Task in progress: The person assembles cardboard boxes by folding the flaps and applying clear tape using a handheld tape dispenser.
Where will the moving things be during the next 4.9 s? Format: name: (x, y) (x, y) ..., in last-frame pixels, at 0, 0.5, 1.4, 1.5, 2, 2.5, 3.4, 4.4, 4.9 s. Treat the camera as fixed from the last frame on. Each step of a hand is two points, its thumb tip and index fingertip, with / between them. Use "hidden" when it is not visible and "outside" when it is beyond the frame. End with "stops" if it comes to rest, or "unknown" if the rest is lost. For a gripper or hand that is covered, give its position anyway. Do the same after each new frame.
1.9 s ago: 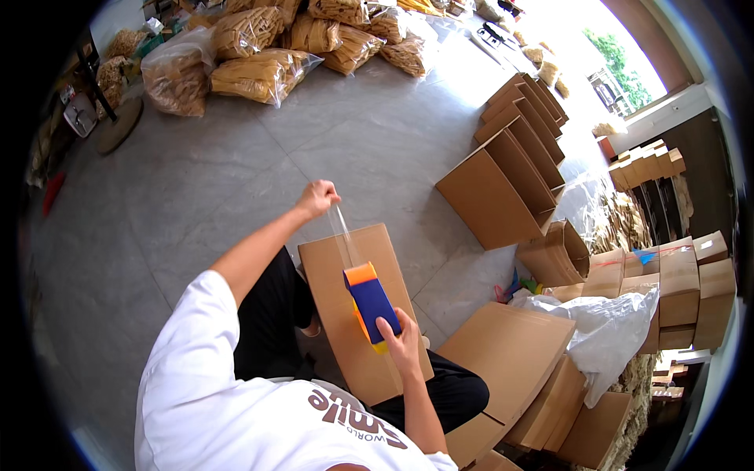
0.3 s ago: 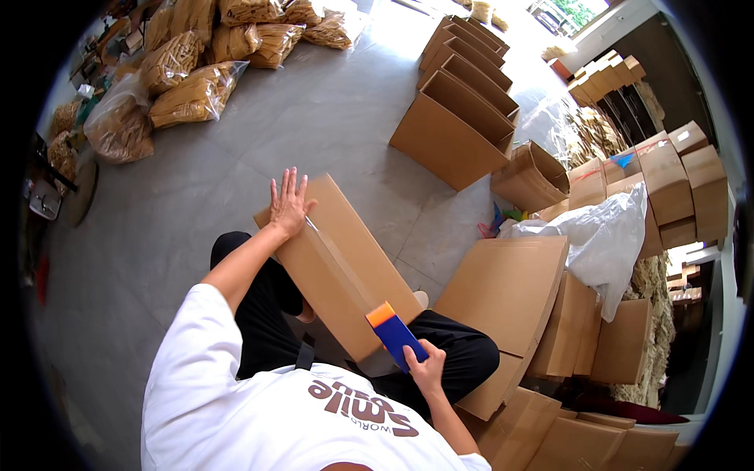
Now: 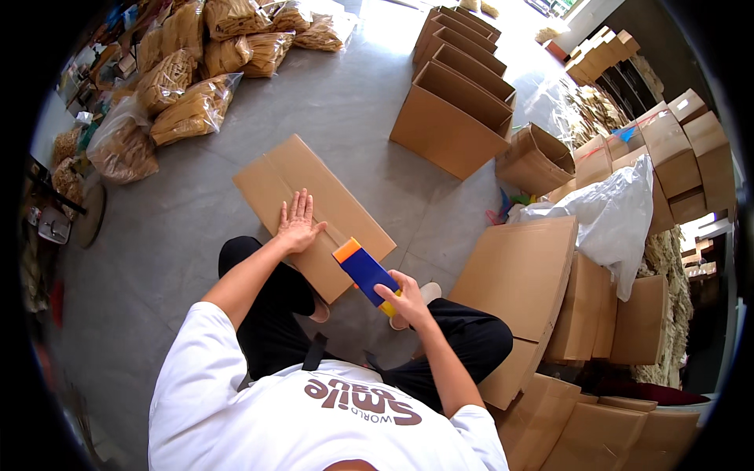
blue and orange tape dispenser: (366, 276) (383, 307) (412, 303) (427, 305) (529, 249) (554, 346) (541, 362) (560, 375) (564, 355)
brown cardboard box: (313, 215) (317, 222) (338, 250) (351, 247) (446, 124) (434, 146) stops
brown cardboard box: (516, 300) (516, 300) (516, 300) (516, 300) (516, 300) (516, 300) (516, 300) (515, 294) (499, 282)
left hand: (325, 224)/(309, 196) (329, 234)/(312, 199) (291, 199)/(279, 196) (300, 195)/(288, 192) (335, 180)/(321, 136) (338, 237)/(320, 202) (473, 306)/(496, 295) (501, 343)/(520, 343) (509, 317)/(512, 315)
right hand: (377, 288)/(384, 288) (378, 301)/(394, 313) (424, 287)/(415, 290) (443, 286)/(432, 287) (526, 254)/(527, 248) (534, 337)/(546, 349) (537, 369)/(536, 366) (559, 390)/(561, 381) (568, 376)/(564, 363)

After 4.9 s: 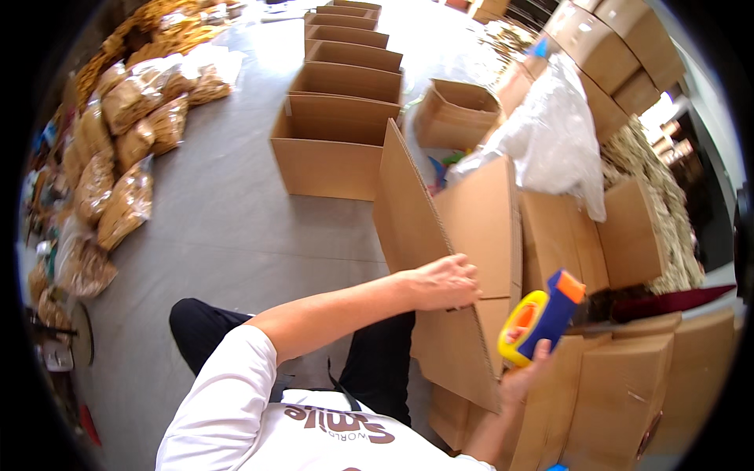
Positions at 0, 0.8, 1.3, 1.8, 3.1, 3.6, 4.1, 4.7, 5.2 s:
blue and orange tape dispenser: (541, 319) (418, 235) (302, 319) (314, 326) (309, 228) (354, 341) (311, 295) (319, 289) (273, 276)
brown cardboard box: (434, 265) (221, 264) (247, 310) (254, 318) (251, 303) (297, 307) (292, 303) (296, 308) (292, 311)
left hand: (459, 298)/(461, 295) (247, 279)/(245, 279) (199, 268)/(181, 262) (183, 251)/(182, 251) (190, 249)/(168, 226) (249, 314)/(245, 272) (239, 315)/(242, 289) (249, 275)/(231, 256) (244, 264)/(236, 258)
right hand: (552, 342)/(545, 327) (432, 278)/(436, 238) (297, 354)/(317, 324) (302, 359)/(327, 325) (291, 263)/(319, 243) (329, 360)/(329, 339) (304, 329)/(304, 289) (326, 290)/(320, 293) (277, 284)/(277, 282)

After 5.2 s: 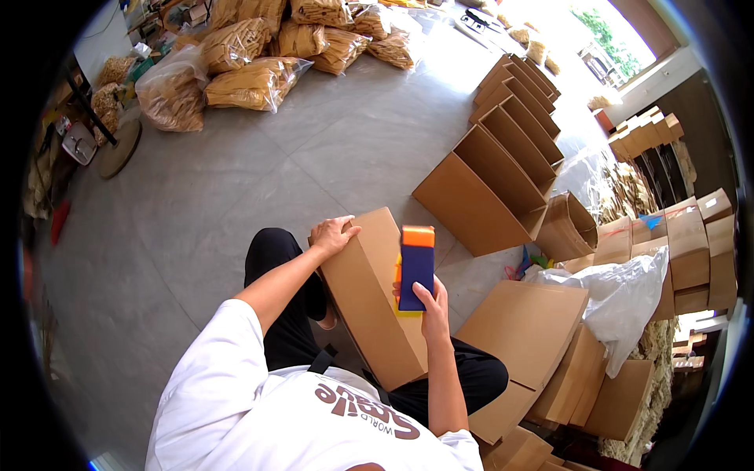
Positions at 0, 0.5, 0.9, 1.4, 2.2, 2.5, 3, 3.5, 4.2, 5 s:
blue and orange tape dispenser: (415, 270) (385, 270) (388, 272) (384, 269) (393, 295) (394, 296) (394, 293) (427, 372) (421, 353) (393, 341)
brown cardboard box: (375, 297) (384, 300) (381, 298) (381, 298) (381, 298) (377, 298) (383, 298) (385, 298) (350, 223) (350, 224)
left hand: (360, 229)/(351, 216) (360, 230)/(352, 214) (368, 221)/(363, 239) (369, 229)/(366, 239) (341, 223)/(333, 224) (344, 237)/(338, 242) (360, 216)/(348, 230) (359, 211)/(349, 214) (363, 245)/(357, 204) (368, 250)/(361, 209)
right hand: (418, 280)/(410, 275) (400, 271)/(394, 278) (402, 275)/(394, 280) (398, 272)/(390, 278) (398, 306)/(401, 304) (401, 306)/(403, 305) (403, 299)/(403, 301) (435, 372)/(436, 375) (428, 357)/(426, 358) (403, 328)/(398, 340)

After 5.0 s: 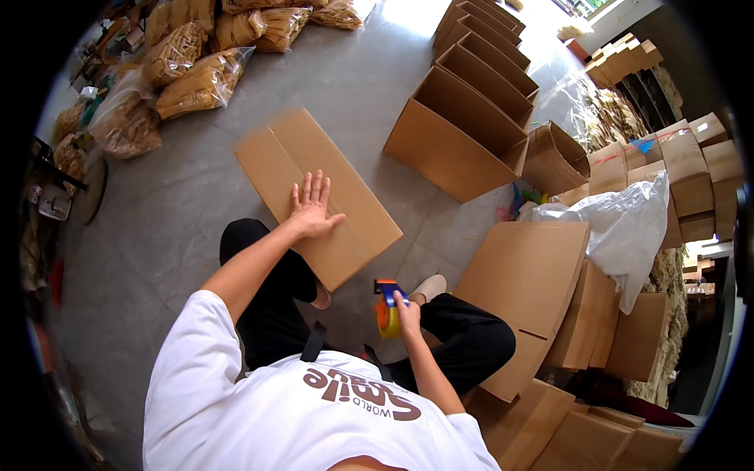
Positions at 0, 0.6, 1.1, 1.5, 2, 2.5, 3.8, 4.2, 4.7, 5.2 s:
blue and orange tape dispenser: (390, 307) (416, 303) (537, 277) (520, 286) (580, 355) (537, 368) (528, 354) (536, 351) (536, 359) (610, 406)
brown cardboard box: (318, 198) (354, 235) (458, 139) (455, 183) stops
brown cardboard box: (522, 300) (522, 300) (522, 300) (522, 300) (522, 300) (522, 300) (516, 279) (510, 277) (502, 283) (602, 309)
stack of flattened cardboard boxes: hidden hidden hidden hidden hidden hidden (558, 294) (561, 296) (530, 312) (530, 312)
left hand: (342, 220)/(326, 180) (312, 180)/(290, 165) (320, 146)/(293, 124) (385, 211)/(360, 168) (344, 231)/(334, 196) (389, 250)/(390, 211) (493, 310)/(524, 307) (494, 304)/(521, 303) (493, 307)/(496, 307) (605, 231)/(625, 238)
right hand: (397, 293)/(396, 305) (433, 288)/(423, 290) (540, 287)/(534, 280) (532, 298)/(526, 290) (562, 359)/(578, 358) (516, 358)/(531, 363) (504, 361)/(524, 367) (514, 356)/(532, 363) (517, 360)/(535, 368) (579, 408)/(590, 414)

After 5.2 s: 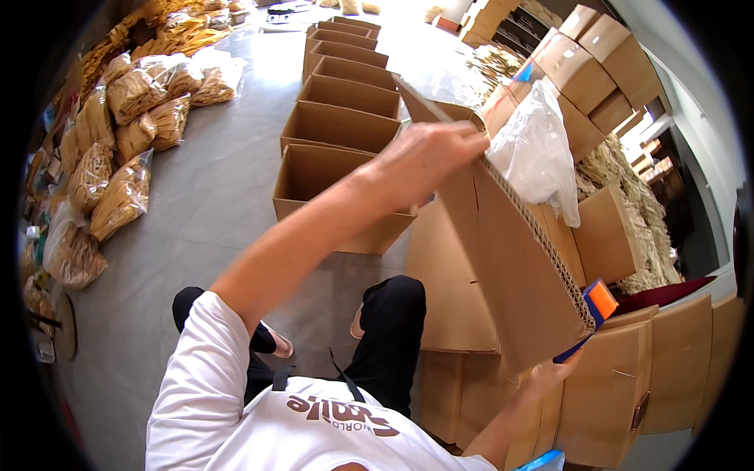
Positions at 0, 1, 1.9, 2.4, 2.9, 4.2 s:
blue and orange tape dispenser: (591, 316) (322, 282) (316, 302) (362, 238) (342, 238) (357, 233)
brown cardboard box: (501, 230) (252, 289) (256, 289) (276, 274) (258, 289) (284, 285)
left hand: (447, 159)/(470, 152) (283, 304)/(285, 299) (214, 221)/(205, 216) (253, 310)/(246, 284) (204, 232)/(183, 205) (256, 282)/(228, 248)
right hand: (555, 335)/(575, 334) (309, 312)/(334, 285) (304, 330)/(329, 304) (342, 261)/(370, 247) (322, 268)/(352, 250) (374, 232)/(366, 229)

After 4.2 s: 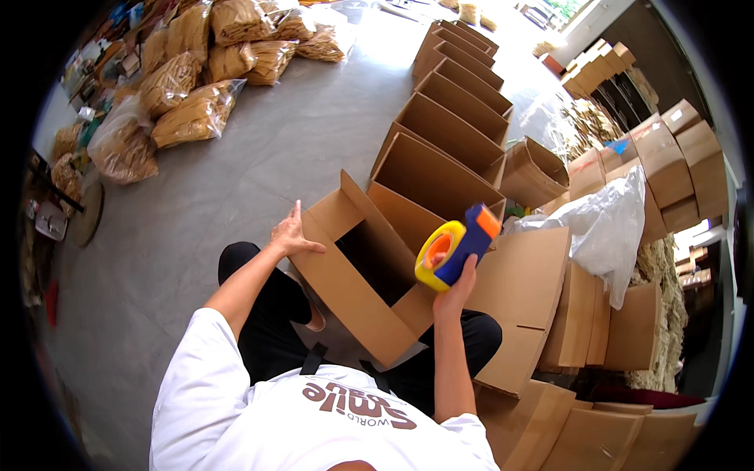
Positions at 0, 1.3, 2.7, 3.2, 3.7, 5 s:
blue and orange tape dispenser: (456, 248) (342, 250) (353, 257) (362, 278) (357, 279) (365, 280)
brown cardboard box: (363, 268) (359, 283) (350, 280) (350, 280) (348, 277) (326, 228)
left hand: (322, 251)/(305, 206) (325, 233)/(308, 220) (328, 222)/(331, 231) (290, 191)/(284, 195) (307, 241)/(298, 244) (311, 215)/(293, 190)
right hand: (473, 254)/(463, 247) (361, 246)/(355, 250) (369, 257)/(367, 262) (374, 280)/(376, 283) (372, 284)/(371, 285) (378, 290)/(383, 288)

